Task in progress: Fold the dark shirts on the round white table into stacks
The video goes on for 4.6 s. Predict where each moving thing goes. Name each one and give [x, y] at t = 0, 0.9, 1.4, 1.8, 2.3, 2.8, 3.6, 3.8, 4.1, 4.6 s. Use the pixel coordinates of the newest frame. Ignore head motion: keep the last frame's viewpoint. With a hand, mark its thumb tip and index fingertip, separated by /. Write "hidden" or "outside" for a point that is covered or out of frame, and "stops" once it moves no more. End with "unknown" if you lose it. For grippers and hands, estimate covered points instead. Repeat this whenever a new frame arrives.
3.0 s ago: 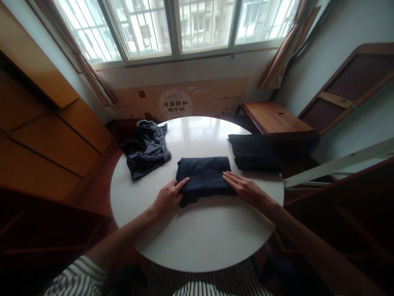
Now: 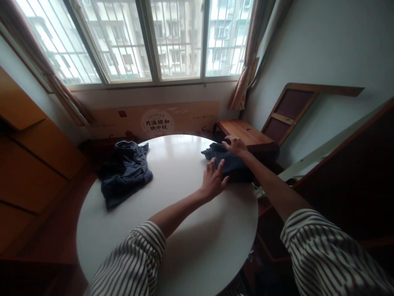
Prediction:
grey polo shirt with white trim: [126, 173] [126, 173] [147, 167] [179, 194] [167, 184] [170, 188] [163, 186] [177, 209] [175, 218] [170, 207]
left hand: [229, 177]/[223, 162] [170, 172]/[172, 169] [142, 141]/[146, 147] [160, 158]/[164, 163] [148, 169]/[143, 165] [165, 186]/[170, 181] [161, 181]/[164, 177] [171, 190]/[174, 193] [172, 183]/[172, 176] unknown
right hand: [220, 144]/[219, 141] [191, 164]/[191, 164] [184, 178]/[185, 167] [190, 174]/[188, 167] [193, 164]/[196, 151] [184, 183]/[182, 179] [188, 179]/[187, 165] [189, 175]/[185, 169] [184, 182]/[179, 179] [195, 170]/[193, 172]

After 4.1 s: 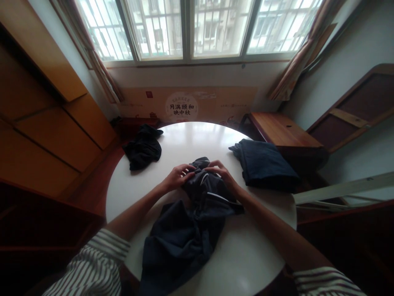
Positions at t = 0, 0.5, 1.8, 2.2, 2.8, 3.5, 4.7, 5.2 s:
grey polo shirt with white trim: [194, 212] [191, 200] [197, 197] [186, 171] [186, 165] [192, 175] [191, 181] [190, 191]
right hand: [208, 177]/[202, 173] [222, 166]/[220, 168] [245, 138]/[243, 139] unknown

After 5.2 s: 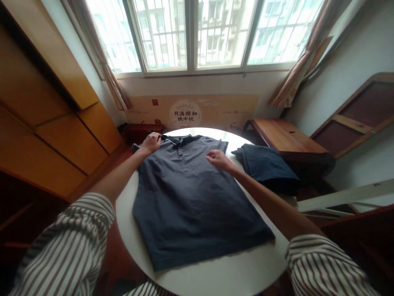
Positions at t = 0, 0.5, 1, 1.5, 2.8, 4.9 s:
left hand: [158, 139]/[160, 137] [175, 143]/[169, 142] [171, 130]/[170, 126] [176, 143]/[180, 140] [169, 144]/[170, 144] [201, 178]/[202, 167]
right hand: [206, 159]/[205, 160] [213, 146]/[222, 138] [229, 138]/[231, 134] [201, 157]/[199, 152] [216, 147]/[215, 148] [227, 152]/[232, 149]

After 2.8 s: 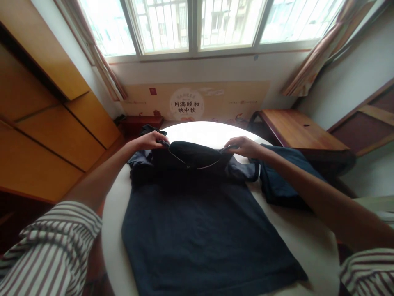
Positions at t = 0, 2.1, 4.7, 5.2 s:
grey polo shirt with white trim: [198, 214] [204, 202] [200, 196] [201, 199]
left hand: [166, 144]/[168, 143] [206, 187]/[207, 172] [174, 138]/[176, 133] unknown
right hand: [225, 149]/[224, 149] [237, 152]/[243, 148] [209, 156]/[210, 147] outside/[172, 247]

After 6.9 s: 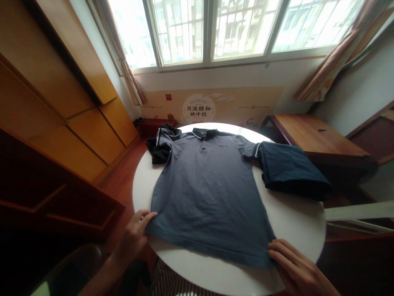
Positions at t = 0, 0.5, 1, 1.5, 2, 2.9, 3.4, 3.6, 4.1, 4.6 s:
left hand: [143, 227]/[157, 216] [136, 233]/[143, 237] [171, 200]/[175, 183] [207, 170]/[208, 161] [210, 171]/[209, 159] [210, 171]/[210, 159] [206, 165]/[209, 159] [174, 138]/[173, 134] [161, 134]/[160, 132] unknown
right hand: [279, 261]/[264, 255] [285, 262]/[268, 259] [278, 253]/[274, 263] [258, 141]/[258, 140] [248, 140]/[254, 137] [229, 140]/[236, 140] [235, 135]/[239, 133] [212, 154]/[213, 147] [170, 243]/[176, 220] [170, 239]/[172, 230]

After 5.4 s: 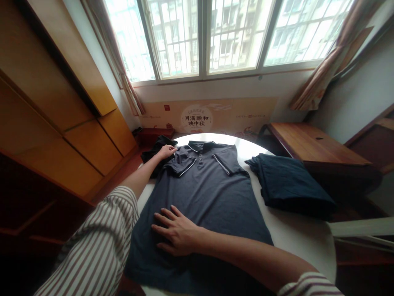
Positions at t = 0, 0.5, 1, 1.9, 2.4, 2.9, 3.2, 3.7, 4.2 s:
right hand: [158, 250]/[151, 228] [158, 250]/[152, 227] [161, 245]/[155, 228] [235, 142]/[236, 142] [233, 188]/[232, 188] [290, 292]/[264, 273] outside/[281, 288] outside [192, 180]/[188, 180]

